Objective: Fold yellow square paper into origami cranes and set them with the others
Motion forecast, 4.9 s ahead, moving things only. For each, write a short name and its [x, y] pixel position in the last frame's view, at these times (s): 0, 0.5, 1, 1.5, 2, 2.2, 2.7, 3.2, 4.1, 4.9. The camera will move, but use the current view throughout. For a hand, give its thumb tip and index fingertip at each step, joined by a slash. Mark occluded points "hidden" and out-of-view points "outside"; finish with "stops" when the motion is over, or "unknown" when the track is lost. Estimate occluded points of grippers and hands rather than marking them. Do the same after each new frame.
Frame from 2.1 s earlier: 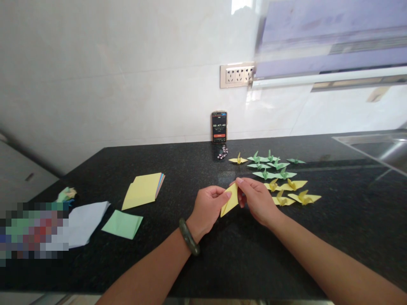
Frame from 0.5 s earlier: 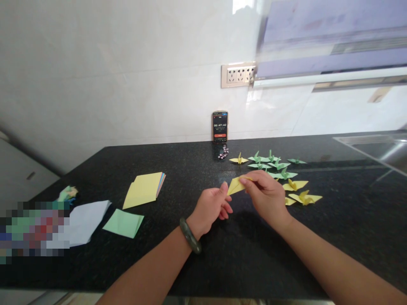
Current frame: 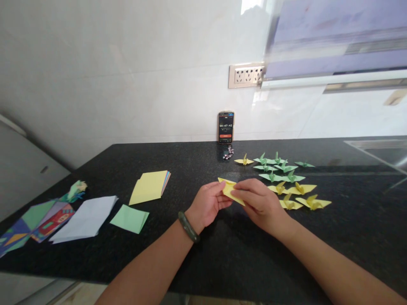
left hand: [226, 181]/[231, 186] [240, 191]/[239, 191] [238, 194]/[239, 187] [239, 193]/[240, 188] [238, 192]/[241, 184] [238, 193]/[241, 184] [239, 195]/[242, 184] [237, 193]/[236, 180] [229, 183]/[240, 185] [231, 187]/[239, 185]
right hand: [242, 197]/[230, 196] [239, 192]/[236, 189] [239, 192]/[235, 183] [244, 187]/[237, 181] [243, 187]/[235, 180] [243, 188]/[235, 181] [242, 187]/[240, 187] [239, 192]/[238, 191] [242, 194]/[238, 193] [239, 201]/[226, 196]

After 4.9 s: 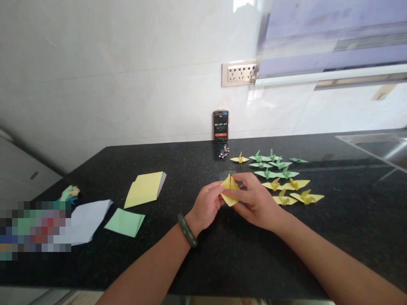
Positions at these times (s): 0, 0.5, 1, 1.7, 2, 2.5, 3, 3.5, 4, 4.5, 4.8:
partly folded yellow paper: [230, 191] [230, 187] [234, 188] [235, 188] [235, 189] [234, 192] [229, 191] [233, 195] [233, 198] [225, 192] [228, 191]
left hand: [226, 186]/[234, 183] [227, 184]/[234, 179] [229, 184]/[236, 186] [231, 186]/[241, 188] [232, 187]/[242, 188] [231, 187]/[241, 188] [226, 182]/[233, 186] [232, 187]/[236, 190] [231, 189]/[235, 190] [223, 184]/[227, 186] [230, 188]/[230, 185]
right hand: [235, 200]/[222, 195] [235, 186]/[238, 182] [233, 187]/[237, 188] [233, 186]/[237, 186] [231, 189]/[235, 185] [231, 191]/[233, 184] [232, 201]/[227, 179] [231, 191]/[229, 192] [235, 182]/[232, 196] [231, 188]/[224, 183] [232, 187]/[228, 183]

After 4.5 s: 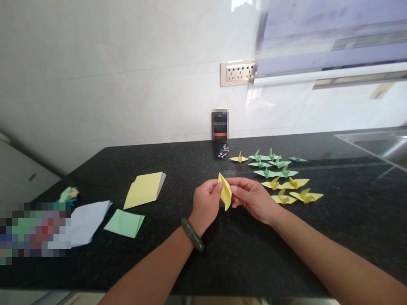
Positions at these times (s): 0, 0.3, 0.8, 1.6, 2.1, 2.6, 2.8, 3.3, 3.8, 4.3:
partly folded yellow paper: [225, 191] [228, 191] [226, 195] [227, 193] [229, 196] [229, 200] [225, 195] [220, 184] [230, 183] [232, 187]
left hand: [223, 183]/[226, 185] [230, 188]/[229, 185] [232, 193]/[228, 186] [228, 185]/[230, 188] [228, 186]/[231, 186] [232, 189]/[231, 194] [227, 184]/[226, 190] [219, 179]/[219, 186] [228, 187]/[224, 189] [231, 187]/[234, 194]
right hand: [230, 188]/[224, 183] [231, 186]/[228, 183] [230, 189]/[226, 187] [230, 189]/[230, 188] [228, 190]/[234, 193] [226, 194]/[235, 197] [230, 184]/[234, 191] [230, 191]/[233, 193] [229, 187]/[238, 191] [234, 188]/[239, 193]

